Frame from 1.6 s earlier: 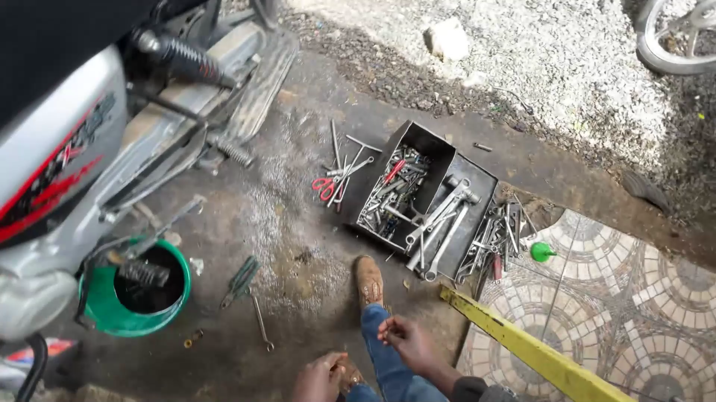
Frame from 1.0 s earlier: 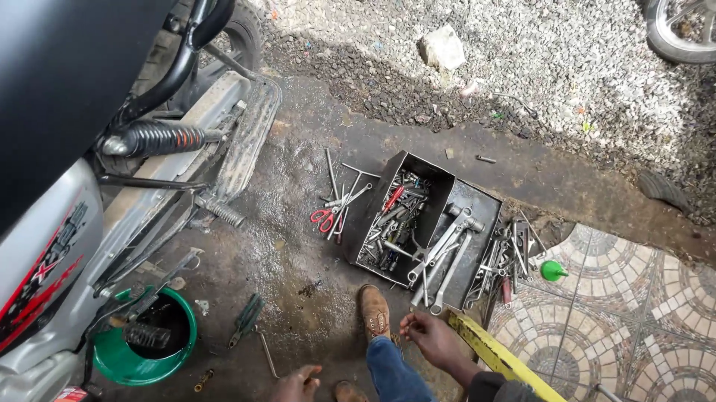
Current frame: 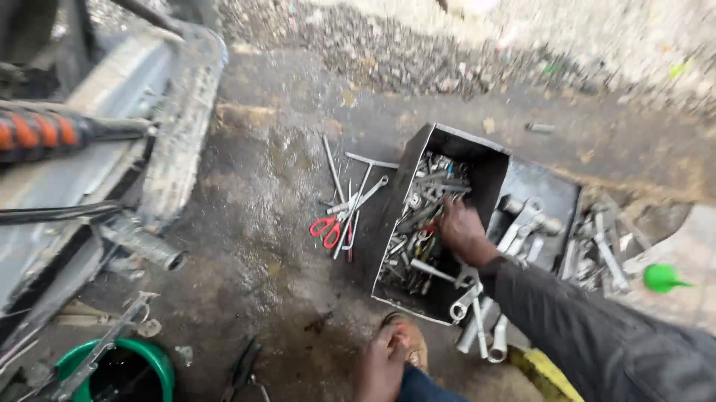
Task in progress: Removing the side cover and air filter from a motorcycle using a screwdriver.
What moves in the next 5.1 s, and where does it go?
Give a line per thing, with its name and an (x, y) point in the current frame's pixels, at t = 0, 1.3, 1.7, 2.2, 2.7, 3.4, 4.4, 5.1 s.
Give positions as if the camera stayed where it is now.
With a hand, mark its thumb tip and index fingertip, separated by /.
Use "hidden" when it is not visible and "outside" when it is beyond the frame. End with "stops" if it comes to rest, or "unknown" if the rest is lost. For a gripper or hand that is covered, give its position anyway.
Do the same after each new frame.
red-handled screwdriver: (430, 229) outside outside outside outside outside outside outside
left hand: (401, 342)/(403, 331) outside outside outside outside outside unknown
right hand: (434, 227)/(438, 223) outside outside outside outside outside unknown

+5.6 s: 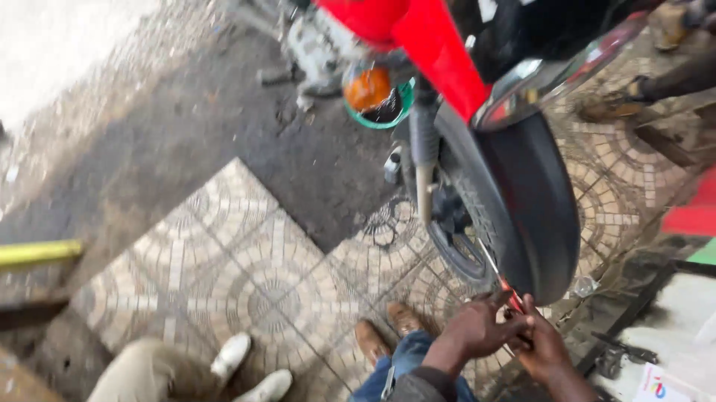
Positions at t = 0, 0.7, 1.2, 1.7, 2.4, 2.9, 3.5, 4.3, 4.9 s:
red-handled screwdriver: (506, 287) (485, 196) (461, 191) (269, 163) (190, 79) (198, 95) (271, 70) stops
grey oil bottle with red and blue label: (393, 165) (393, 165) (393, 165) (393, 165) (393, 165) (393, 165) (393, 165) (377, 155) (347, 153)
left hand: (531, 316)/(510, 287) (324, 141)/(323, 140) (268, 130)/(275, 133) (215, 118)/(225, 126) (180, 54)/(182, 70) (197, 81)/(193, 92) (276, 77)/(277, 74) (272, 72)/(275, 72) (278, 78)/(282, 66)
right hand: (528, 297)/(517, 310) (486, 204)/(480, 197) (455, 185)/(450, 192) (251, 181)/(254, 178) (181, 108)/(194, 107) (182, 112)/(187, 114) (302, 161)/(307, 160) (356, 152)/(362, 140) (337, 146)/(347, 137)

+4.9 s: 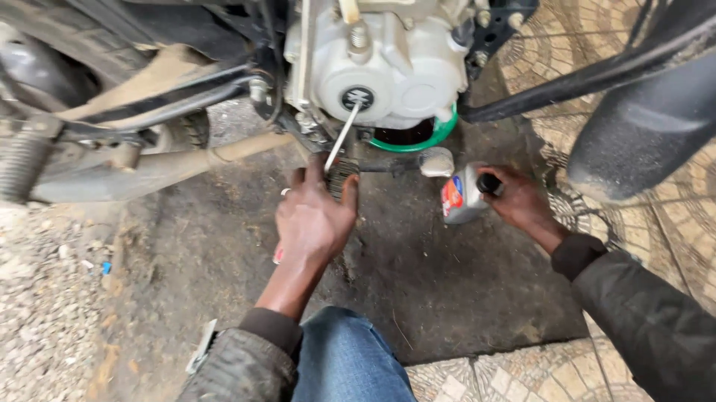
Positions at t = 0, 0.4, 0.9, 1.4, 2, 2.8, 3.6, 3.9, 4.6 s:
red-handled screwdriver: (317, 186) (331, 171) (231, 208) (214, 171) (228, 135) (180, 116) (173, 128) (188, 123) (173, 109)
left hand: (354, 182)/(328, 161) (353, 175)/(329, 161) (228, 174)/(258, 174) (200, 107)/(221, 92) (217, 71)/(238, 61) (197, 11)/(205, 11) (200, 27)/(188, 60) (193, 22)/(187, 69) (196, 13)/(200, 46)
right hand: (480, 192)/(479, 165) (381, 193)/(376, 177) (325, 180)/(339, 155) (323, 190)/(334, 162) (303, 193)/(322, 160) (140, 137)/(149, 110) (129, 130)/(141, 120) (150, 135)/(158, 129) (151, 143)/(117, 123)

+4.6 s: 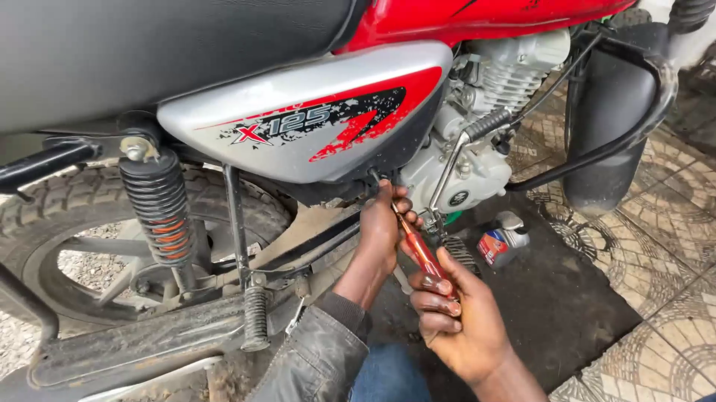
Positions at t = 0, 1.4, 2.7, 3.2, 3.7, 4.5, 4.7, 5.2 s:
left hand: (383, 180)/(396, 196) (438, 230)/(423, 239) (409, 190)/(417, 205) (411, 198)/(412, 210) (404, 195)/(402, 210) (396, 193)/(402, 198) stops
right hand: (440, 250)/(408, 247) (414, 262)/(413, 280) (438, 254)/(419, 245) (423, 275)/(429, 235) (432, 270)/(435, 236) (412, 277)/(422, 236) (437, 262)/(419, 255) (438, 264)/(418, 249)

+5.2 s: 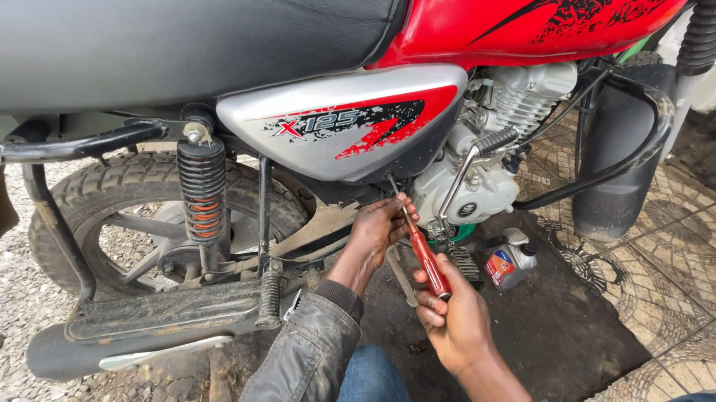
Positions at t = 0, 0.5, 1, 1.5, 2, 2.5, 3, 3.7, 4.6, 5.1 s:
left hand: (405, 196)/(409, 201) (423, 218)/(426, 217) (424, 218)/(419, 221) (425, 215)/(424, 220) (415, 210)/(411, 219) (421, 210)/(415, 223) (420, 211)/(416, 222) (410, 213)/(418, 206) (416, 198)/(411, 206) (408, 196)/(414, 204)
right hand: (440, 259)/(423, 247) (438, 255)/(443, 236) (425, 262)/(433, 233) (422, 267)/(429, 234) (409, 274)/(422, 234) (420, 269)/(425, 233) (425, 268)/(433, 233) (437, 253)/(435, 233) (423, 260)/(432, 229) (433, 258)/(434, 235)

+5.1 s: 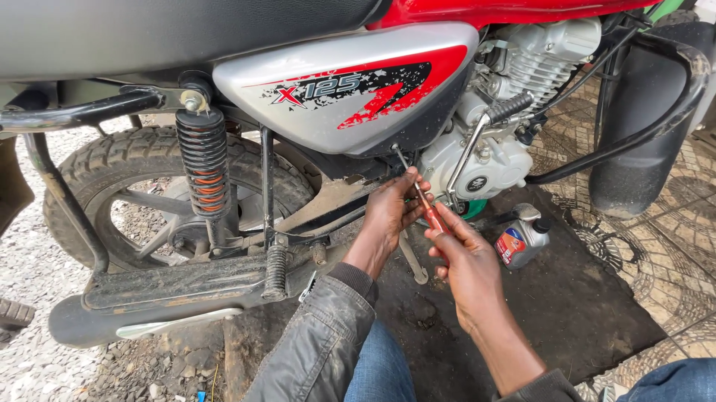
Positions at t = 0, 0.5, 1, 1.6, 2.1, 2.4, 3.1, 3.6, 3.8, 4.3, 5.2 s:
red-handled screwdriver: (428, 212) (428, 210) (431, 211) (430, 204) (429, 203) (430, 199) (428, 211) (429, 212) (431, 212) (437, 215) (430, 247)
left hand: (414, 170)/(420, 178) (411, 168)/(418, 175) (416, 171)/(418, 178) (391, 154)/(352, 164) (409, 151)/(410, 159) (416, 155)/(421, 163) (416, 155)/(411, 166) (405, 158)/(413, 160) (405, 156)/(400, 155) (398, 155)/(368, 157) (397, 159)/(400, 159)
right hand: (438, 232)/(440, 208) (449, 230)/(433, 217) (457, 223)/(433, 217) (444, 224)/(442, 204) (435, 234)/(434, 202) (436, 220)/(446, 197) (432, 223)/(434, 232) (444, 246)/(428, 241) (438, 244)/(432, 247) (442, 241)/(433, 239) (445, 288)/(440, 273)

